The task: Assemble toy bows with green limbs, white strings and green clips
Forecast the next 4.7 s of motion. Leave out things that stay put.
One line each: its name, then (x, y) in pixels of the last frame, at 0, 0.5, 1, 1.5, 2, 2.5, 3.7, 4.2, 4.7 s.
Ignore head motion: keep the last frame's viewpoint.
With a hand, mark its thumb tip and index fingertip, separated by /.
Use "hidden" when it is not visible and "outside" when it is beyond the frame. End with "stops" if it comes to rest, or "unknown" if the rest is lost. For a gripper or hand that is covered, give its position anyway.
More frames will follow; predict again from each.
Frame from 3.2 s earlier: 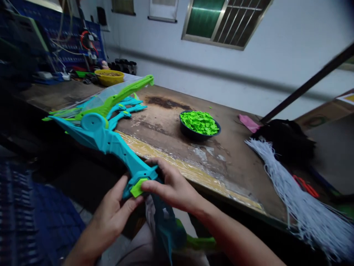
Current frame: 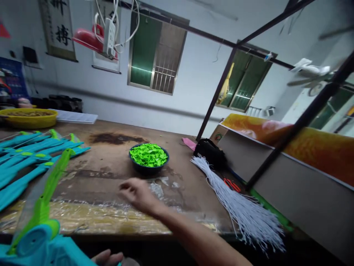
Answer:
teal toy bow with green limbs: hidden hidden hidden (100, 232) (114, 227) (109, 228) (116, 261) outside outside
small green clip: hidden hidden hidden (125, 211) (123, 234) (118, 227) hidden hidden hidden
right hand: (116, 192)/(117, 190) (143, 158)/(145, 155) (138, 153)/(139, 153) (125, 214)/(127, 216) (129, 228)/(126, 232) (123, 218)/(123, 222) unknown

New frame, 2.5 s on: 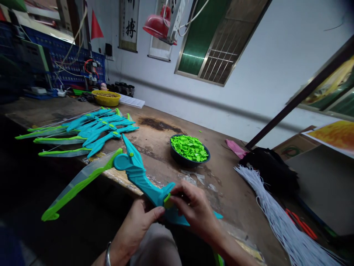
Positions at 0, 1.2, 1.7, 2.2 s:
teal toy bow with green limbs: (161, 198) (169, 228) (153, 239) (153, 243)
left hand: (166, 207)/(165, 198) (101, 176)/(116, 171) (105, 164)/(109, 159) (127, 180)/(131, 165)

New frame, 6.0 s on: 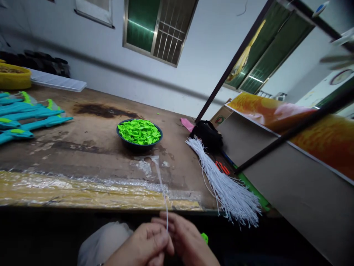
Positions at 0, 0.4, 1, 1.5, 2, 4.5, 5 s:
teal toy bow with green limbs: (204, 239) (204, 239) (191, 265) (195, 257) (193, 259) hidden hidden
white string: (166, 214) (202, 263) outside outside outside hidden hidden
left hand: (171, 228)/(171, 251) outside (198, 234)/(199, 232) (204, 238)/(199, 230) (203, 239)/(200, 231) unknown
right hand: (172, 216)/(158, 219) (215, 212)/(191, 208) (225, 254)/(221, 257) (209, 246)/(204, 246) (205, 247)/(200, 252) unknown

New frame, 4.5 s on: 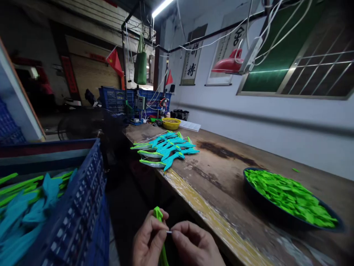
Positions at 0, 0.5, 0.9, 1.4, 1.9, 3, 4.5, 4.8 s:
teal toy bow with green limbs: (163, 248) (146, 244) (147, 245) (149, 245) (151, 244) (173, 250) (181, 255) (181, 257)
white string: (169, 232) (156, 241) (154, 247) (156, 250) (157, 250) hidden hidden hidden
left hand: (166, 228)/(167, 235) (140, 232)/(148, 240) (140, 235)/(148, 239) (142, 233)/(149, 241) (143, 233)/(152, 240) (175, 225)/(178, 225) (188, 227)/(188, 241) (190, 228)/(187, 242)
right hand: (172, 229)/(171, 238) (165, 240)/(159, 247) (163, 238)/(160, 252) (164, 245)/(158, 256) (165, 242)/(163, 258) (179, 205)/(181, 205) (196, 235)/(194, 242) (195, 233)/(193, 245)

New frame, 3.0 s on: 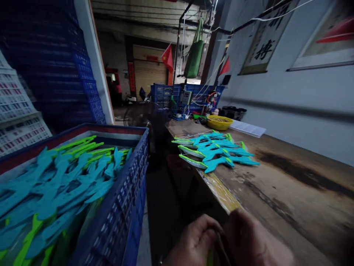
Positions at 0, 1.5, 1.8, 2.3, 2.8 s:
teal toy bow with green limbs: (211, 257) outside outside outside outside
left hand: (218, 234)/(219, 236) (236, 246)/(231, 261) (239, 249)/(230, 261) (234, 245)/(227, 261) (235, 247)/(227, 261)
right hand: (229, 216)/(229, 217) (248, 263)/outside (246, 260)/outside (244, 260)/(233, 259) (235, 264)/outside

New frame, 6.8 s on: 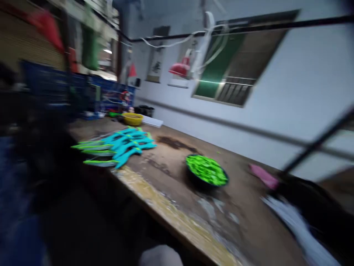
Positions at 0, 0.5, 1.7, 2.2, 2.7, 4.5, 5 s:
teal toy bow with green limbs: hidden (133, 151) hidden (143, 221) (150, 225) (163, 230) (154, 207)
small green clip: hidden hidden hidden hidden (170, 225) (165, 242) hidden

